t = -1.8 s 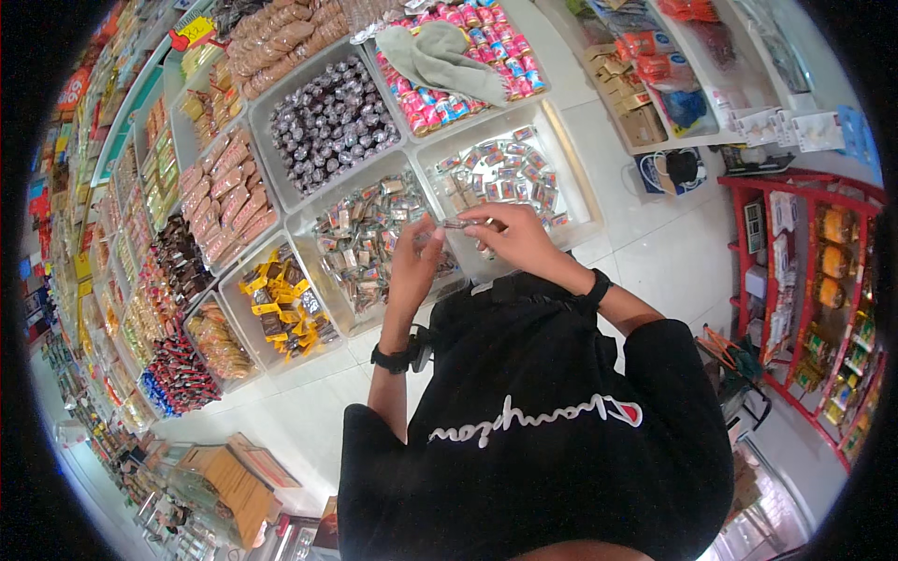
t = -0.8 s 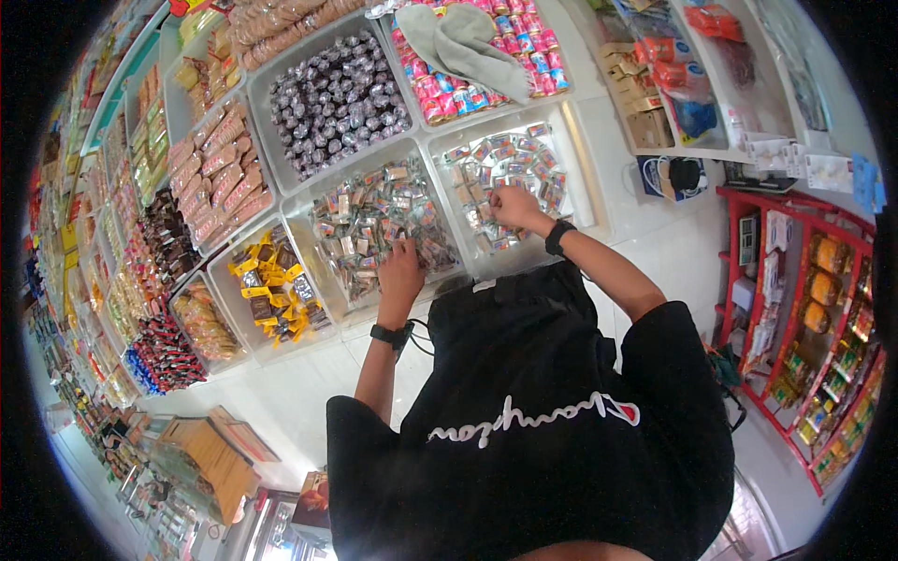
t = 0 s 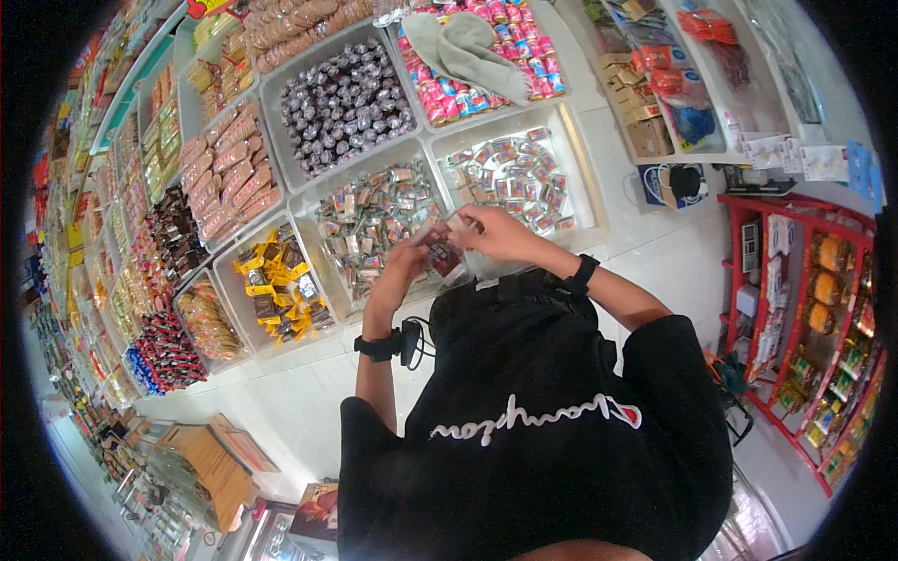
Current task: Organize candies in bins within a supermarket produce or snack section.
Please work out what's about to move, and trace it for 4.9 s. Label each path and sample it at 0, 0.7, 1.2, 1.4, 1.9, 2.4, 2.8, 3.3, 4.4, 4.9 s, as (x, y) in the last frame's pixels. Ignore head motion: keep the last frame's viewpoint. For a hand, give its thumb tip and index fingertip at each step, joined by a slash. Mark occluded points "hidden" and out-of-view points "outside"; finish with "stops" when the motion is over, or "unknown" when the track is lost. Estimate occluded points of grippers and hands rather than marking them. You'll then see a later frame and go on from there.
small clear-wrapped candy: (446, 227) (495, 210) hidden hidden hidden hidden hidden hidden hidden hidden
small clear-wrapped candy: hidden hidden hidden hidden hidden hidden (456, 225) (480, 226) (491, 229) hidden
left hand: (430, 245)/(442, 227) (407, 236)/(400, 217) (407, 237)/(399, 216) (401, 238)/(396, 216) (400, 239)/(398, 221) (403, 234)/(397, 220) (450, 224)/(454, 221) (462, 231)/(465, 220) (410, 275)/(406, 275) (413, 277)/(410, 275)
right hand: (453, 240)/(460, 228) (496, 224)/(501, 222) (493, 215)/(500, 217) (488, 213)/(498, 213) (483, 214)/(479, 208) (490, 237)/(495, 230) (471, 236)/(466, 227) (499, 220)/(498, 222) (501, 238)/(502, 227) (462, 279)/(450, 271)

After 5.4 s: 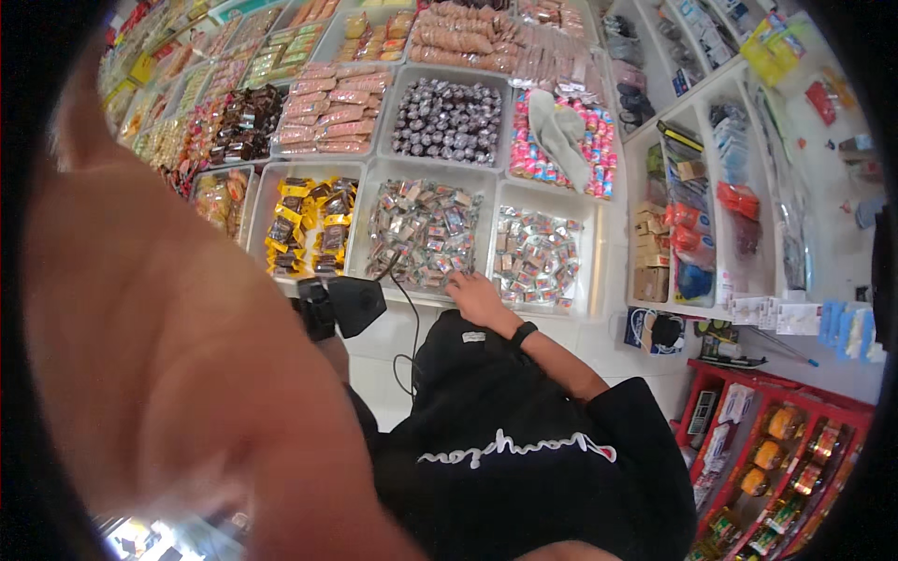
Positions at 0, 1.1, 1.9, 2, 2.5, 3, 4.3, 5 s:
right hand: (462, 300)/(452, 289) (457, 283)/(450, 274) (466, 295)/(468, 286) stops

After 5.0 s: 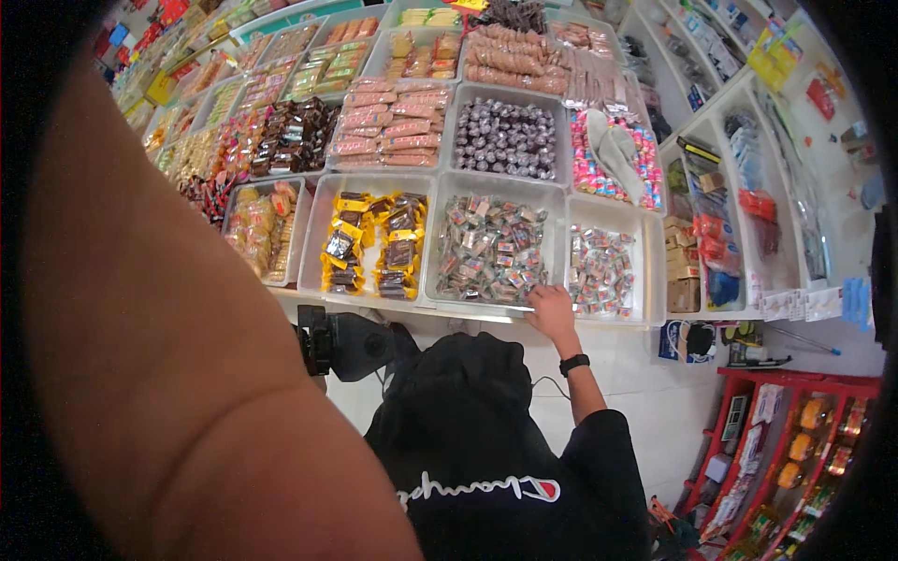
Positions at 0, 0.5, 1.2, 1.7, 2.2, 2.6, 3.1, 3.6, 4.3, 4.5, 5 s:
translucent plastic bin: (606, 264) (606, 264) (606, 264) (606, 264) (606, 264) (606, 264) (606, 264) (609, 274) (643, 282) (638, 286) (615, 285)
right hand: (527, 315)/(532, 305) (533, 314)/(537, 305) (534, 316)/(538, 306) (530, 315)/(534, 305) (524, 316)/(528, 306) (526, 317)/(528, 302) (624, 328)/(616, 341) (603, 328)/(596, 320) (632, 355)/(635, 346) (626, 349)/(619, 336) (612, 337)/(605, 327)

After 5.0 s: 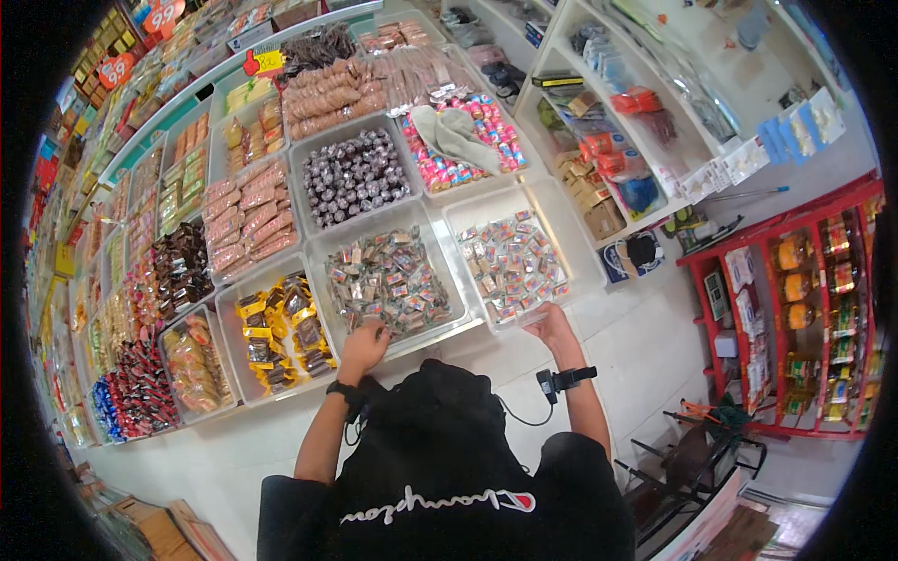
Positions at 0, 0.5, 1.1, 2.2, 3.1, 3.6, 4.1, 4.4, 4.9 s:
translucent plastic bin: (514, 258) (501, 258) (495, 251) stops
small clear-wrapped candy: hidden hidden hidden hidden (409, 287) (436, 267) stops
left hand: (387, 332)/(383, 327) (387, 333)/(384, 328) (386, 337)/(384, 331) (379, 331)/(379, 310) (414, 289)/(401, 284) (426, 265)/(416, 260) (424, 262)/(418, 257) (423, 261)/(415, 257) (421, 265)/(411, 263)
right hand: (537, 305)/(529, 297) (528, 299)/(519, 293) (504, 306)/(510, 310) (493, 289)/(494, 288) (478, 296)/(478, 289) (466, 277)/(473, 274) (483, 279)/(481, 271) (483, 280)/(478, 272) (483, 246)/(478, 239)

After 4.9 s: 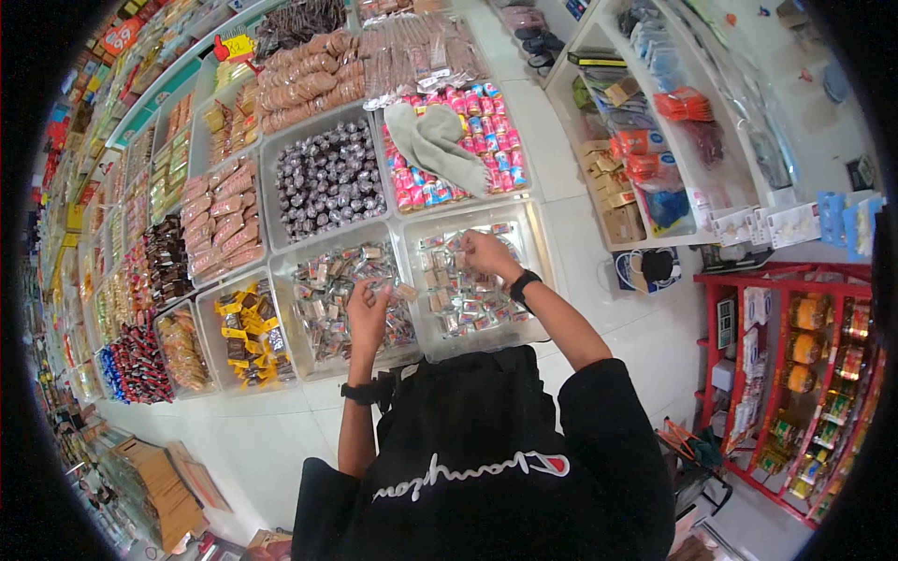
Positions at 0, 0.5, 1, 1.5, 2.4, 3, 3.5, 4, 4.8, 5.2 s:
translucent plastic bin: (471, 276) (471, 276) (471, 276) (471, 276) (471, 276) (471, 276) (471, 276) (471, 276) (480, 274) (516, 300)
small clear-wrapped candy: (404, 292) (414, 289) (422, 286) (426, 285) (429, 269) (425, 270) (430, 273) (446, 282) hidden hidden
left hand: (387, 289)/(379, 282) (401, 286)/(393, 277) (413, 284)/(406, 274) (417, 283)/(411, 274) (430, 270)/(425, 259) (423, 270)/(421, 261) (428, 272)/(423, 264) (445, 290)/(437, 276) (334, 358)/(339, 353) (336, 353)/(350, 350)
right hand: (469, 259)/(465, 250) (468, 256)/(475, 246) (464, 282)/(476, 276) (459, 264)/(470, 268) (456, 296)/(464, 285) (457, 278)/(469, 272) (452, 273)/(469, 271) (510, 268)/(512, 269) (554, 290)/(552, 281) (599, 322)/(600, 300)

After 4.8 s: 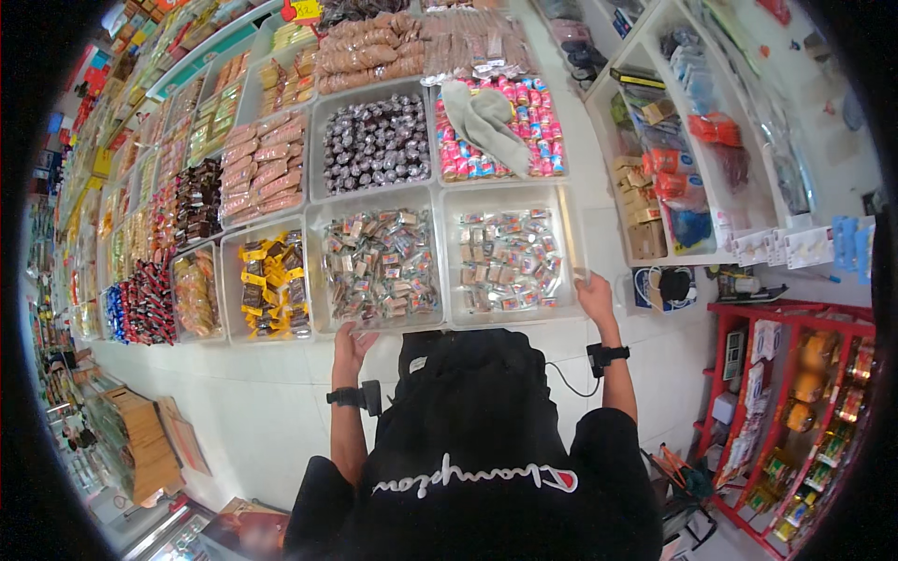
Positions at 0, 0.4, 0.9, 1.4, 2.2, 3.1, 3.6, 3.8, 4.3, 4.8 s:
translucent plastic bin: (509, 255) (546, 271) (401, 216) (335, 228) (334, 251) (606, 230) (650, 237) (647, 238) (460, 240) (373, 274)
translucent plastic bin: (376, 259) (378, 259) (339, 267) (351, 283) (327, 277) (412, 278) (482, 263) (498, 261) (502, 273) (497, 255)
left hand: (350, 321)/(355, 318) (353, 315)/(367, 317) (400, 290)/(399, 277) (368, 265)/(373, 256) (337, 330)/(337, 347) (377, 330)/(366, 307) (436, 313)/(421, 293) (456, 316)/(441, 293) (464, 322)/(475, 313) (316, 345)/(343, 334)
right hand: (578, 280)/(576, 273) (623, 305)/(625, 284) (525, 293)/(504, 234) (427, 274)/(375, 259) (460, 275)/(397, 287) (638, 312)/(655, 291) (672, 328)/(693, 308) (676, 331)/(696, 310) (552, 292)/(556, 262) (448, 292)/(447, 269)

